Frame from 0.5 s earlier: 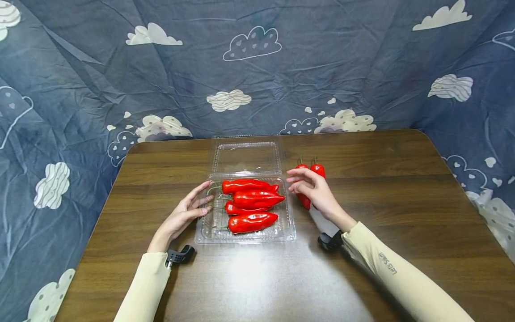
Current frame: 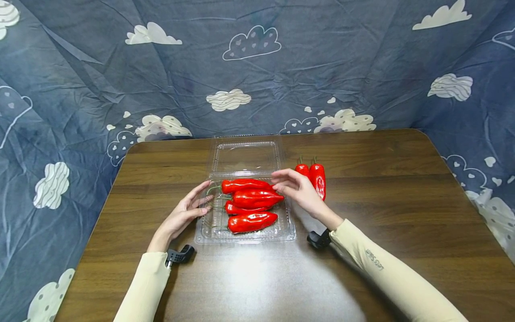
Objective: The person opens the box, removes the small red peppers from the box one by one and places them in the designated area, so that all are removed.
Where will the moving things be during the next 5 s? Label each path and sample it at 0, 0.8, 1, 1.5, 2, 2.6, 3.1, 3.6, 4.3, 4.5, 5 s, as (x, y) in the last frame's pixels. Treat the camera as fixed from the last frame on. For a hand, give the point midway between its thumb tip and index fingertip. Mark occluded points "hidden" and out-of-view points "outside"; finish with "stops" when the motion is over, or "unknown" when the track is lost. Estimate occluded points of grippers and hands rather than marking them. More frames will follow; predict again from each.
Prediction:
red pepper: (256, 199) (255, 204) (254, 204) (253, 209) (254, 210) (255, 209) (263, 200) (270, 193) (285, 188) (289, 188) (301, 186)
right hand: (281, 182) (267, 195) (265, 199) (258, 206) (257, 208) (260, 203) (267, 192) (275, 185) (290, 180) (294, 179) (307, 176)

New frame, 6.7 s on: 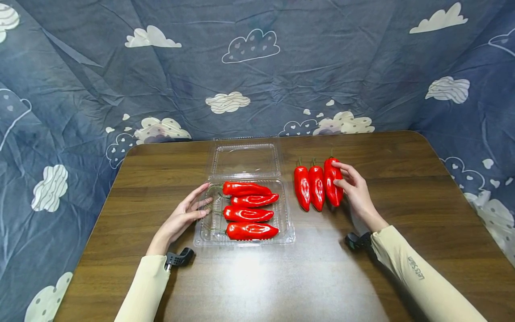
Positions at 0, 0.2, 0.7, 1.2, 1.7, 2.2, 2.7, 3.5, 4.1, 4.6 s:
right hand: (339, 170) (340, 171) (341, 175) (338, 176) (338, 176) (341, 175) (344, 171) (325, 174) (307, 177) (295, 177)

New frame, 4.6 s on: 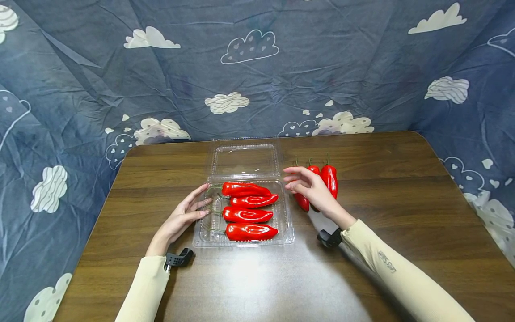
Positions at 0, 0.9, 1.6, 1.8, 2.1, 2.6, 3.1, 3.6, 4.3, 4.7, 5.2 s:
right hand: (294, 178) (276, 178) (261, 178) (257, 178) (252, 179) (249, 180) (249, 185) (249, 189) (252, 194) (252, 192) (254, 190)

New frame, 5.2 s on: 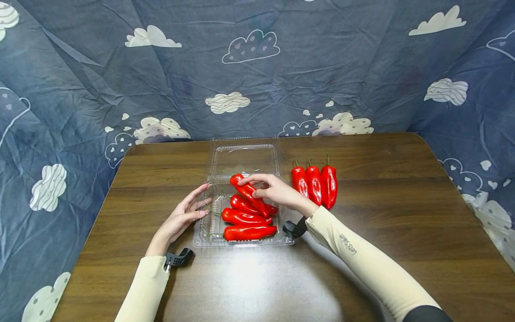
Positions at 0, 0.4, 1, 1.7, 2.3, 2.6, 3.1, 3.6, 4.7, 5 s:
red pepper: (250, 194) (258, 191) (271, 188) (285, 186) (300, 186) (308, 186) (321, 186) (331, 186) (345, 186) (346, 186)
right hand: (254, 190) (262, 185) (276, 182) (291, 179) (306, 179) (314, 179) (327, 179) (338, 179) (352, 177) (354, 177)

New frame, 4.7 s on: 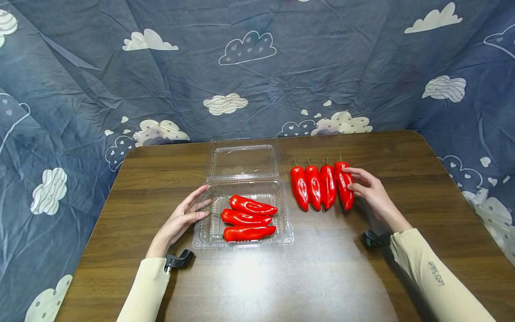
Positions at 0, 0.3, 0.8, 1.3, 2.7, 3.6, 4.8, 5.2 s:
right hand: (350, 176) (352, 176) (351, 177) (352, 177) (355, 169) (321, 176) (286, 184) (279, 187)

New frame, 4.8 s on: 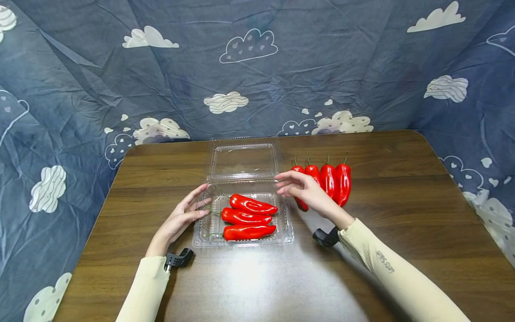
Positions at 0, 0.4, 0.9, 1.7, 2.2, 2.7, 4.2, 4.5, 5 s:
red pepper: (252, 205) (252, 205) (252, 205) (252, 205) (252, 205) (252, 204) (255, 205) (256, 202) (260, 196)
right hand: (287, 184) (279, 186) (268, 191) (258, 192) (253, 194) (254, 201) (257, 202) (259, 199) (263, 192)

